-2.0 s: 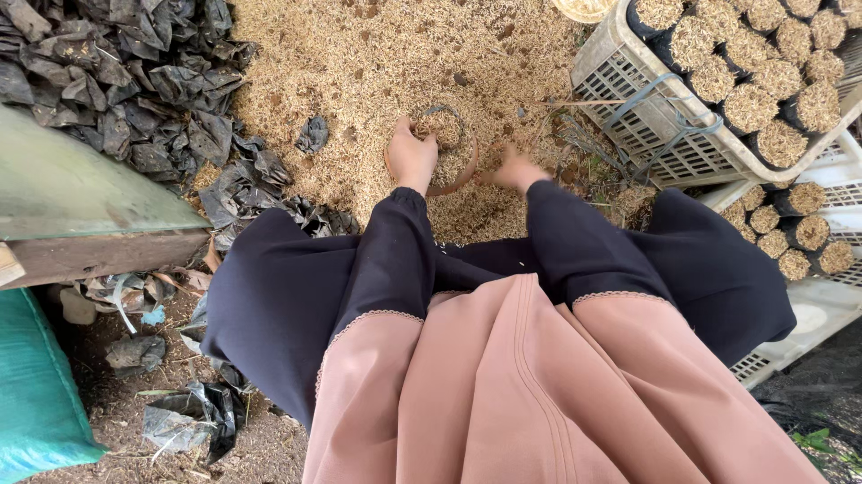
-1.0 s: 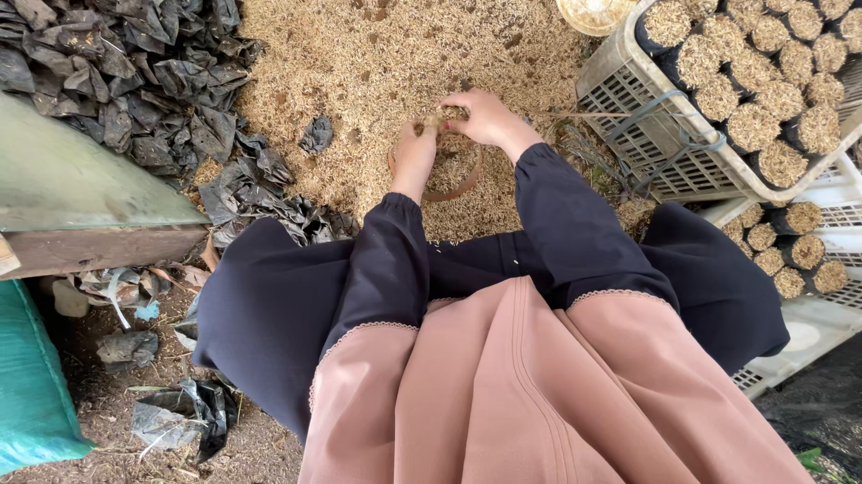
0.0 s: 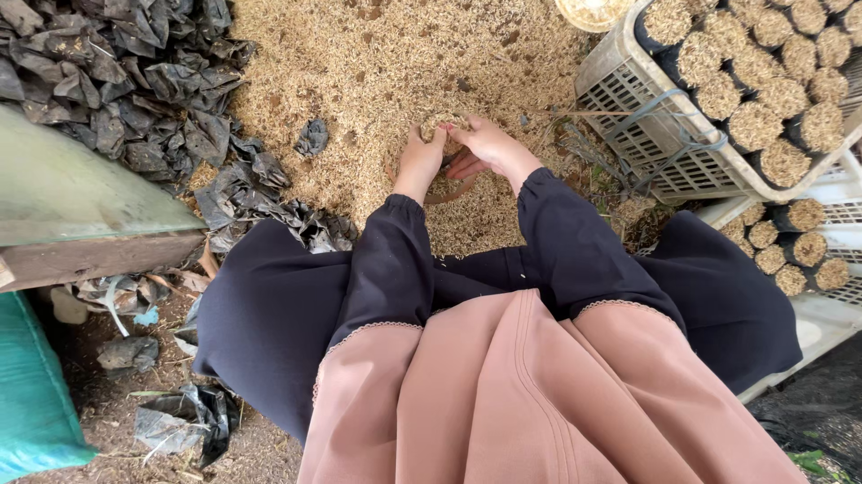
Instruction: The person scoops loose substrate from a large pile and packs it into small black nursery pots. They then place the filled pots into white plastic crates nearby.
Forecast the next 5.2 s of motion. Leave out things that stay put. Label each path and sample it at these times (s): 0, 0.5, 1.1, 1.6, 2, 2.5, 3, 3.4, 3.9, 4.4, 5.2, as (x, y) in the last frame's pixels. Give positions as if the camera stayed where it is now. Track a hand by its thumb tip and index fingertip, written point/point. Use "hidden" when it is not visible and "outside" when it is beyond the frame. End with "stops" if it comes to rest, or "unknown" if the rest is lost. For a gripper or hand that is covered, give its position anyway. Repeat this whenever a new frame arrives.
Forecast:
black plastic nursery pot: (443, 136) (445, 132) (449, 138) (439, 132) (437, 127) (446, 138) (440, 136) (439, 140) (443, 136) (448, 128) (458, 122)
left hand: (440, 126)/(418, 119) (438, 126)/(428, 110) (435, 129)/(429, 114) (420, 125)/(412, 119) (421, 118)/(403, 117) (431, 131)/(423, 119) (438, 128)/(416, 121) (441, 129)/(416, 122) (443, 133)/(429, 115) (440, 131)/(430, 118) (444, 112)/(440, 105)
right hand: (451, 130)/(459, 117) (451, 126)/(453, 135) (496, 168)/(483, 146) (461, 111)/(443, 93) (508, 107)/(499, 85) (447, 122)/(450, 112) (442, 115)/(447, 109) (505, 64)/(507, 63) (443, 125)/(444, 118) (453, 116)/(453, 110) (457, 116)/(459, 97)

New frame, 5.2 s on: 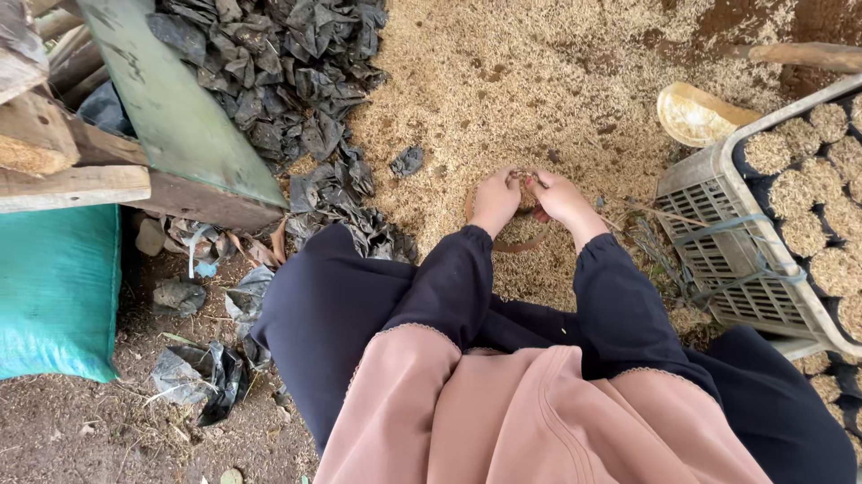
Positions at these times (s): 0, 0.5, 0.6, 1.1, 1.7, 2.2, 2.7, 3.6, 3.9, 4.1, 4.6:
black plastic nursery pot: (524, 190) (515, 196) (511, 198) (511, 196) (508, 202) (499, 194) (503, 193) (513, 199) stops
left hand: (513, 179)/(510, 172) (510, 183)/(499, 183) (506, 188)/(499, 186) (499, 194)/(497, 177) (493, 200)/(497, 177) (468, 196)/(469, 186) (502, 188)/(474, 186) (504, 188)/(502, 176) (505, 182)/(500, 178) (509, 183)/(503, 174) (500, 185)/(487, 177)
right hand: (526, 184)/(530, 169) (527, 183)/(523, 186) (521, 186)/(519, 188) (515, 189)/(527, 178) (530, 256)/(545, 223) (550, 237)/(547, 223) (514, 175)/(513, 162) (525, 179)/(524, 177) (521, 183)/(523, 176) (522, 181)/(527, 173) (535, 206)/(541, 202)

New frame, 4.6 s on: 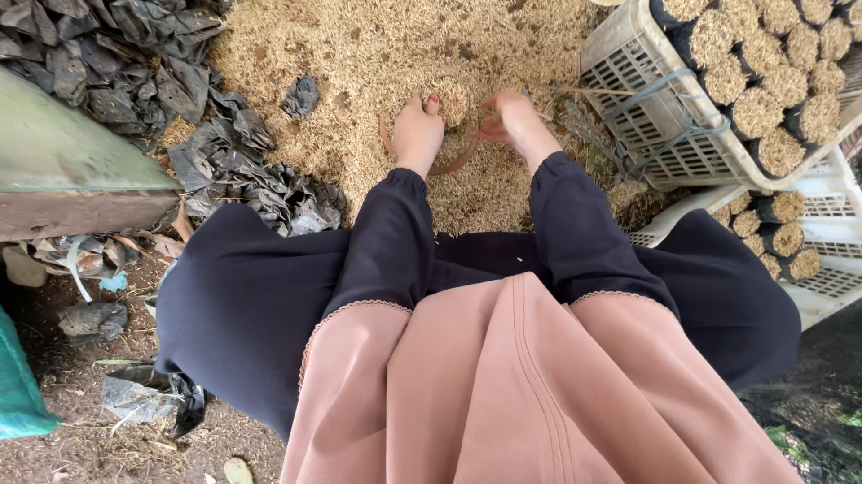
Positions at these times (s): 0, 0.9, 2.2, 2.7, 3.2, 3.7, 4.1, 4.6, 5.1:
left hand: (432, 98)/(417, 90) (435, 106)/(416, 97) (440, 100)/(432, 92) (444, 102)/(441, 84) (452, 100)/(443, 80) (446, 101)/(435, 90) (445, 99)/(433, 89) (443, 109)/(432, 103) (450, 101)/(442, 85)
right hand: (476, 115)/(485, 107) (459, 86)/(460, 67) (459, 88)/(460, 85) (457, 87)/(462, 88) (464, 85)/(477, 82) (462, 87)/(477, 93) (462, 91)/(474, 91) (456, 91)/(460, 103) (461, 89)/(461, 106)

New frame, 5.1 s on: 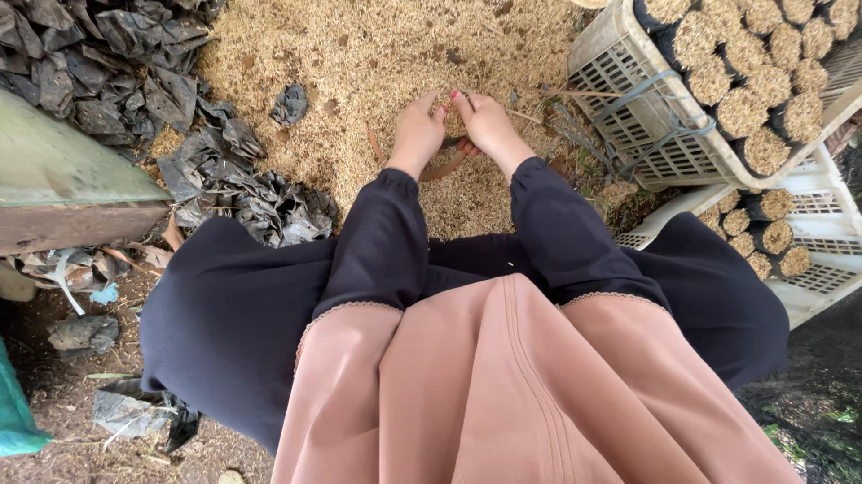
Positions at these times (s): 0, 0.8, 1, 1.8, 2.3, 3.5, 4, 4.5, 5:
left hand: (442, 108)/(434, 92) (426, 100)/(423, 96) (426, 105)/(424, 102) (433, 116)/(416, 101) (398, 106)/(391, 99) (454, 120)/(455, 125) (452, 127)/(451, 127) (452, 125)/(456, 118) (375, 129)/(361, 120)
right hand: (453, 96)/(453, 112) (448, 100)/(456, 94) (446, 98)/(456, 86) (441, 104)/(446, 103) (476, 105)/(475, 81) (776, 48)/(776, 61) (738, 33)/(744, 47) outside (450, 121)/(407, 111)

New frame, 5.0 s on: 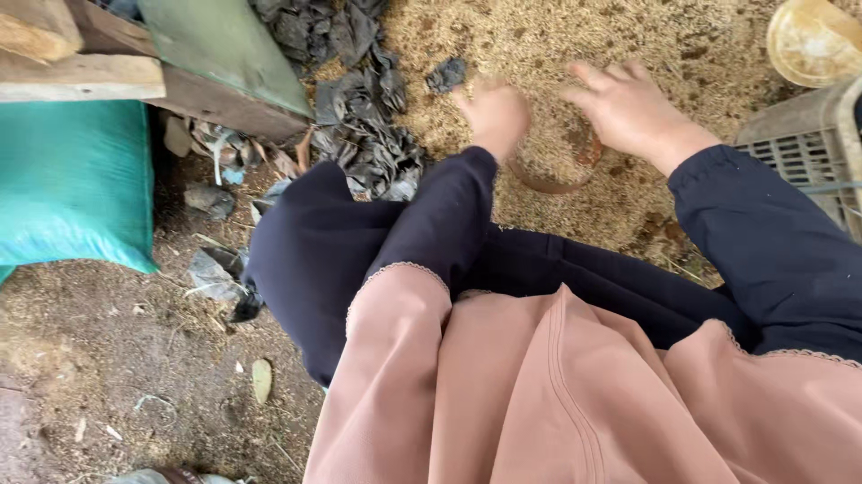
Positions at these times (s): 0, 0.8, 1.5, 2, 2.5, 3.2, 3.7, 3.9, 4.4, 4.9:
black plastic nursery pot: hidden (455, 37) (578, 64) (577, 102) (578, 114) (583, 133) (583, 116) (589, 114) (594, 139) (583, 157)
left hand: (518, 107)/(506, 96) (437, 29)/(447, 42) (560, 58)/(568, 66) (558, 110)/(558, 98) (561, 110)/(557, 104) (573, 122)/(577, 97) (559, 128)/(560, 94) (572, 136)/(589, 99) (574, 128)/(581, 125) (566, 149)/(589, 136)
right hand: (604, 113)/(565, 93) (559, 92)/(550, 92) (592, 72)/(593, 55) (582, 118)/(594, 100) (578, 123)/(591, 105) (595, 128)/(607, 91) (606, 113)/(610, 99) (611, 92)/(610, 89) (619, 44)/(642, 25) (504, 58)/(506, 25)

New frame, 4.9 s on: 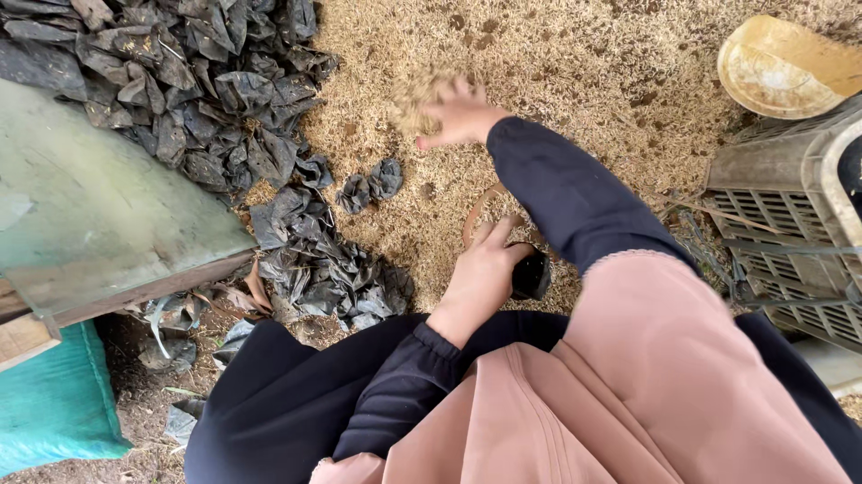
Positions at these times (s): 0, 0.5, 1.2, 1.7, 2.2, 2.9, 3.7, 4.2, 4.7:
black plastic nursery pot: (527, 273) (546, 247) (519, 199) (525, 223) (526, 242) (527, 216) (520, 218) (522, 234) (531, 228)
left hand: (506, 264)/(528, 248) (526, 259)/(533, 222) (513, 211)/(511, 189) (511, 246)/(513, 202) (511, 249)/(522, 228) (508, 224)/(508, 192) (506, 232)/(512, 197) (504, 233)/(519, 219) (506, 227)/(515, 202)
right hand: (424, 145)/(420, 103) (509, 123)/(541, 95) (521, 204)/(530, 171) (552, 118)/(557, 120) (468, 167)/(495, 119) (518, 181)/(516, 167) (561, 119)/(570, 121) (464, 168)/(464, 140) (526, 204)/(519, 170)

